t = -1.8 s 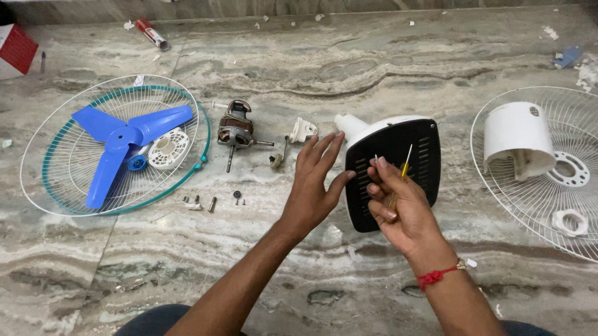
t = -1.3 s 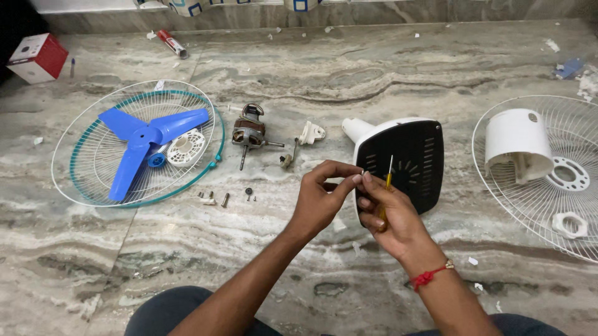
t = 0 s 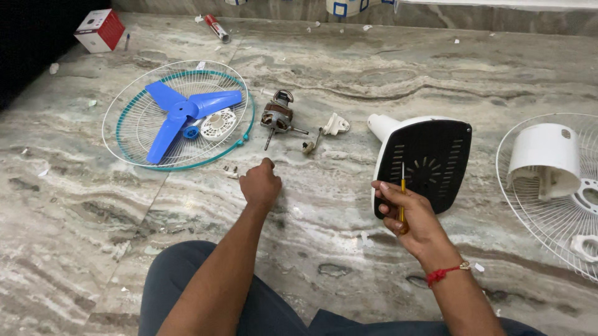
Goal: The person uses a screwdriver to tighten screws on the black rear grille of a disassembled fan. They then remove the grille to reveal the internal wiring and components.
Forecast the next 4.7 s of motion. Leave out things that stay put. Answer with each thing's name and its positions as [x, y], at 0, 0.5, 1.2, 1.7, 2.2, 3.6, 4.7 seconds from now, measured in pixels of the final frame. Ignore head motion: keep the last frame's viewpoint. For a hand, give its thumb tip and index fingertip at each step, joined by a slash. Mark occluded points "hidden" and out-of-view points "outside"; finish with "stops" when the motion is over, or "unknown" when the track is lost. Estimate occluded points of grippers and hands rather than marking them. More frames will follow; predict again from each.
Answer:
yellow-handled screwdriver: [403, 190] [399, 187] [437, 175] [477, 166] [501, 166] [417, 186] [419, 164]
left hand: [273, 178]/[271, 167] [274, 178]/[273, 167] [317, 148]/[297, 132] [391, 150]/[373, 115] [410, 168]/[401, 118] [382, 176]/[387, 134] [395, 160]/[398, 117]
right hand: [384, 187]/[373, 187] [381, 184]/[371, 183] [415, 172]/[408, 176] [444, 159]/[444, 159] [483, 156]/[479, 149] [401, 187]/[414, 184] [417, 164]/[418, 160]

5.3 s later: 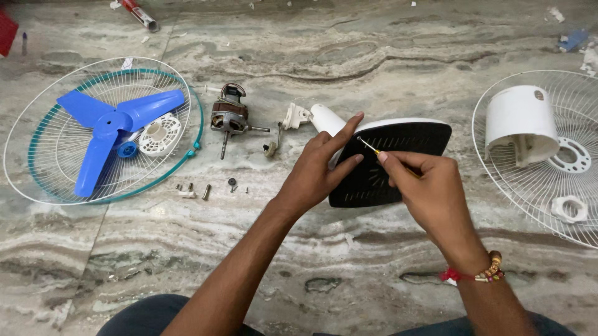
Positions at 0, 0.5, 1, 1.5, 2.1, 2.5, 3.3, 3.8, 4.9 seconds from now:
yellow-handled screwdriver: [388, 158] [376, 154] [375, 159] [376, 157] [373, 153] [388, 159] [381, 159] [373, 154] [382, 162]
right hand: [384, 160]/[384, 160] [376, 162]/[379, 149] [381, 163]/[370, 170] [382, 162]/[370, 169] [374, 162]/[378, 149] [384, 157]/[387, 150] [375, 158]/[377, 149] [372, 165]/[375, 151] [376, 163]/[379, 156]

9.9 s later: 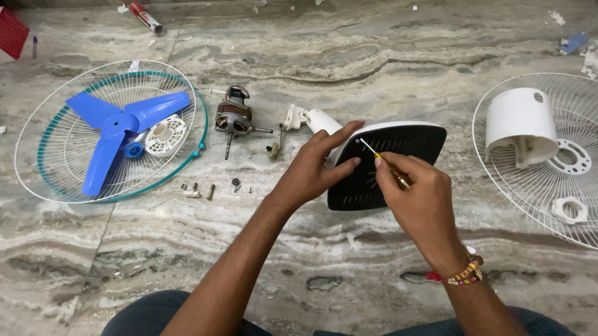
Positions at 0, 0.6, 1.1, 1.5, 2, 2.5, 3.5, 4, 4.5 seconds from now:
yellow-handled screwdriver: [385, 163] [383, 165] [383, 165] [374, 156] [385, 166] [373, 164] [382, 163] [375, 164] [373, 168]
right hand: [379, 164]/[380, 157] [377, 167]/[379, 158] [377, 165]/[379, 157] [379, 169]/[379, 155] [379, 170]/[379, 165] [374, 168]/[365, 174] [380, 166]/[381, 164] [373, 168]/[373, 171] [370, 169]/[371, 178]

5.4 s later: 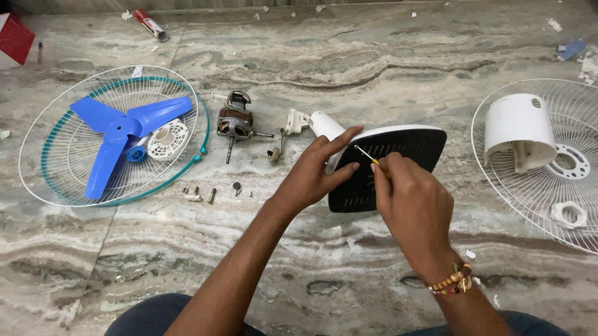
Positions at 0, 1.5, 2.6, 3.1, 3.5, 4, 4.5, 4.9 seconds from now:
yellow-handled screwdriver: [377, 164] [373, 168] [376, 165] [388, 164] [376, 168] [376, 169] [380, 178] [379, 176]
right hand: [375, 166]/[384, 171] [370, 169]/[379, 173] [372, 168]/[383, 175] [385, 164]/[386, 170] [375, 169]/[375, 173] [379, 164]/[369, 180] stops

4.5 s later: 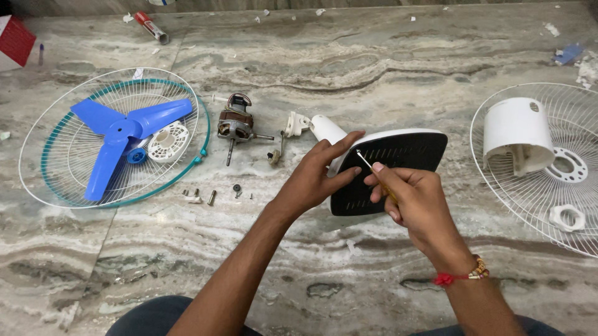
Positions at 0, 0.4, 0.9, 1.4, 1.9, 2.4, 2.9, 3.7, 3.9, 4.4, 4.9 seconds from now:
yellow-handled screwdriver: [380, 180] [380, 178] [375, 169] [390, 176] [385, 175] [384, 176] [386, 175] [384, 174] [384, 175] [375, 168] [393, 173]
right hand: [380, 167]/[369, 185] [379, 168]/[370, 186] [371, 176]/[380, 172] [382, 173]/[387, 169] [377, 174]/[384, 170] [376, 174]/[383, 176] [379, 176]/[388, 174] [376, 173]/[385, 168] [376, 174]/[383, 169] [378, 174]/[383, 174] [380, 175]/[394, 168]

